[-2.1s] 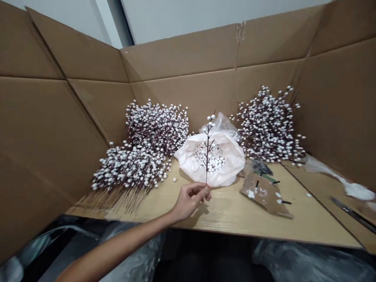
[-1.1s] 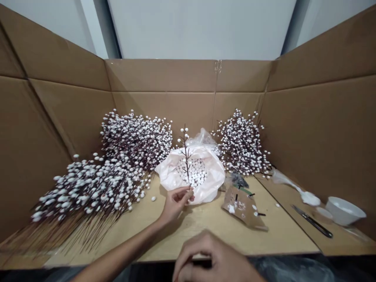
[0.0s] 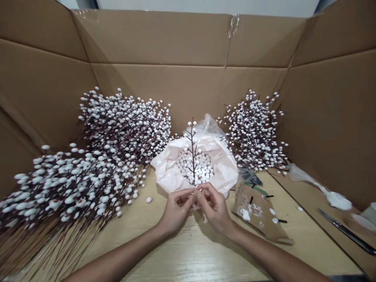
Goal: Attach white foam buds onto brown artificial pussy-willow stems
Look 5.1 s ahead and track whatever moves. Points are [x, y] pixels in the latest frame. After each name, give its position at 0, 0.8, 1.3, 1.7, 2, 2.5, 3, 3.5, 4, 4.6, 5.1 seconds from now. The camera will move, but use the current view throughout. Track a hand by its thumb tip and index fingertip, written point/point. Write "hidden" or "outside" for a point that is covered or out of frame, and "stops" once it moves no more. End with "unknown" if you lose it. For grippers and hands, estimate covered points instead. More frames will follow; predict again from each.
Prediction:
small black glue applicator stick: [282, 221] [282, 221] [282, 221] [282, 221] [282, 221] [282, 221] [279, 220] [282, 221] [280, 199] [210, 114] [212, 114]
left hand: [202, 195]/[202, 192] [201, 196]/[203, 193] [202, 197]/[203, 205] [201, 198]/[202, 200] [201, 198]/[201, 203] [206, 201]/[202, 199] [206, 201]/[202, 202] [205, 202]/[203, 200] [206, 202]/[203, 201] [202, 199]/[202, 203] [200, 198]/[201, 199]
right hand: [197, 194]/[195, 194] [199, 189]/[198, 193] [200, 194]/[200, 204] [208, 204]/[200, 202] [270, 213]/[265, 207] [290, 214]/[284, 213] [285, 220]/[285, 225] [288, 217]/[290, 227] [295, 202]/[292, 208] [221, 115]/[216, 117] [225, 111]/[219, 114]

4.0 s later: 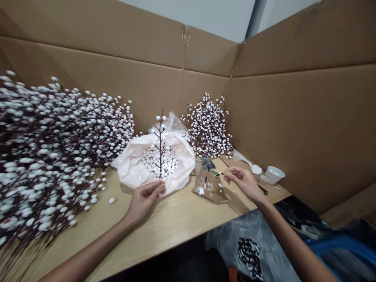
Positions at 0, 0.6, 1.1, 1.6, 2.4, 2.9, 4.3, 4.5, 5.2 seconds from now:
brown pussy-willow stem: [160, 150] [158, 150] [160, 149] [161, 149] [161, 149] [162, 149] [172, 150] [177, 153] [177, 151]
small black glue applicator stick: [221, 174] [156, 113] [158, 113] [155, 120] [155, 126] [156, 125] [170, 101] [172, 102] [171, 110]
right hand: [225, 172]/[225, 177] [165, 116]/[162, 117] [167, 113]/[164, 115] [161, 118]/[159, 122] [162, 123]/[158, 126] [164, 122]/[160, 125] [178, 102]/[176, 104] [181, 101]/[179, 103] [177, 104]/[178, 109]

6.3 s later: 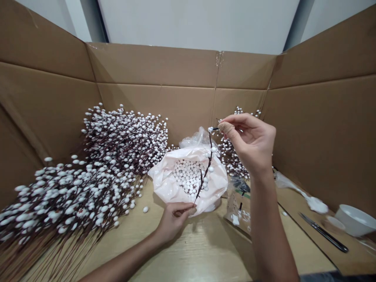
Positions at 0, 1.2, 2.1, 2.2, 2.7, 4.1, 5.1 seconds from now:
brown pussy-willow stem: [209, 168] [205, 168] [197, 165] [198, 164] [191, 165] [181, 166] [201, 156]
small black glue applicator stick: [215, 129] [257, 137] [269, 225] stops
left hand: [194, 209]/[198, 207] [195, 209]/[197, 206] [198, 210]/[196, 207] [198, 210]/[196, 207] [196, 207]/[196, 206] [192, 203]/[192, 203] [138, 212]/[149, 202]
right hand: [222, 125]/[221, 125] [267, 136]/[265, 132] [271, 222]/[270, 225] [269, 221]/[268, 225] [277, 222]/[274, 220] [179, 183]/[182, 190] [202, 172]/[201, 180]

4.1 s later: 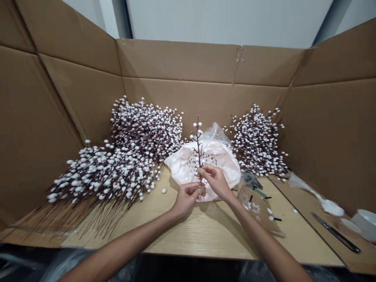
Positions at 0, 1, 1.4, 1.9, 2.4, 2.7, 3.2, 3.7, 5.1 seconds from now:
brown pussy-willow stem: [199, 155] [219, 148] [214, 150] [215, 145] [208, 159] [205, 162] [205, 164] [204, 167] [203, 168]
white foam bud: [164, 190] [164, 190] [166, 190] [199, 171] [201, 172] [202, 174] [203, 176] [203, 177] [204, 179]
left hand: [208, 187]/[207, 188] [159, 191]/[168, 184] [167, 192]/[171, 187] [204, 178]/[199, 158] [202, 175]/[200, 169] [204, 175]/[201, 170] [203, 177]/[201, 172] [204, 179]/[202, 175] [207, 181]/[206, 177]
right hand: [198, 169]/[200, 176] [219, 161]/[217, 169] [216, 164]/[214, 173] [220, 161]/[218, 167] [215, 173]/[213, 178] [212, 177]/[212, 182] [212, 180]/[212, 184] [211, 181]/[214, 186] [210, 181]/[216, 187]

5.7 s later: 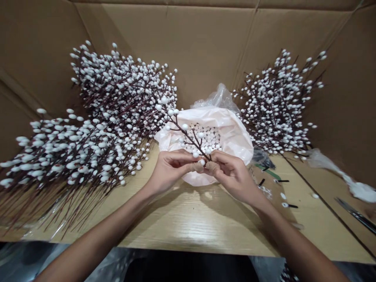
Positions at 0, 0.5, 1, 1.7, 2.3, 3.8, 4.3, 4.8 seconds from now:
brown pussy-willow stem: [199, 148] [200, 136] [183, 152] [178, 157] [179, 160] [188, 166] stops
white foam bud: [201, 163] [199, 155] [183, 168] [174, 168] [175, 171] [179, 184] stops
left hand: [205, 166]/[203, 161] [195, 160]/[196, 141] [187, 147]/[181, 137] [184, 148]/[177, 133] [185, 154]/[182, 137] [200, 166]/[192, 149] [198, 165]/[186, 151] [201, 166]/[187, 149]
right hand: [208, 164]/[215, 175] [204, 160]/[200, 167] [187, 175]/[184, 182] [193, 169]/[189, 173] [204, 149]/[196, 149] [209, 149]/[208, 151] [206, 151]/[205, 153] [206, 150]/[205, 154]

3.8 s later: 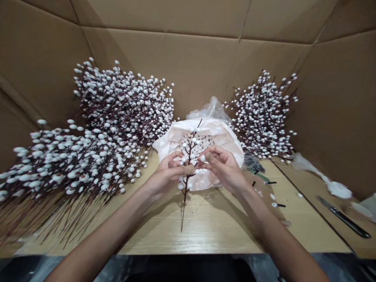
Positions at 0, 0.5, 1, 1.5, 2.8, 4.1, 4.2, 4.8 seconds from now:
white foam bud: [180, 186] [179, 186] [178, 186] [177, 185] hidden [175, 184] [176, 182] [179, 166]
white foam bud: [203, 158] [200, 161] [200, 161] [200, 162] [196, 165] [196, 161] [194, 157] [185, 138]
left hand: [198, 170]/[190, 156] [197, 170]/[185, 158] [199, 170]/[186, 156] [199, 170]/[184, 153] [196, 169]/[180, 150] [195, 167]/[185, 152] [194, 164]/[184, 150] [180, 151]/[173, 142]
right hand: [206, 155]/[205, 157] [203, 157]/[202, 158] [203, 156]/[202, 160] [200, 158]/[200, 159] [194, 162]/[196, 162] [199, 156]/[197, 158] [202, 153]/[198, 155] [180, 204]/[183, 199]

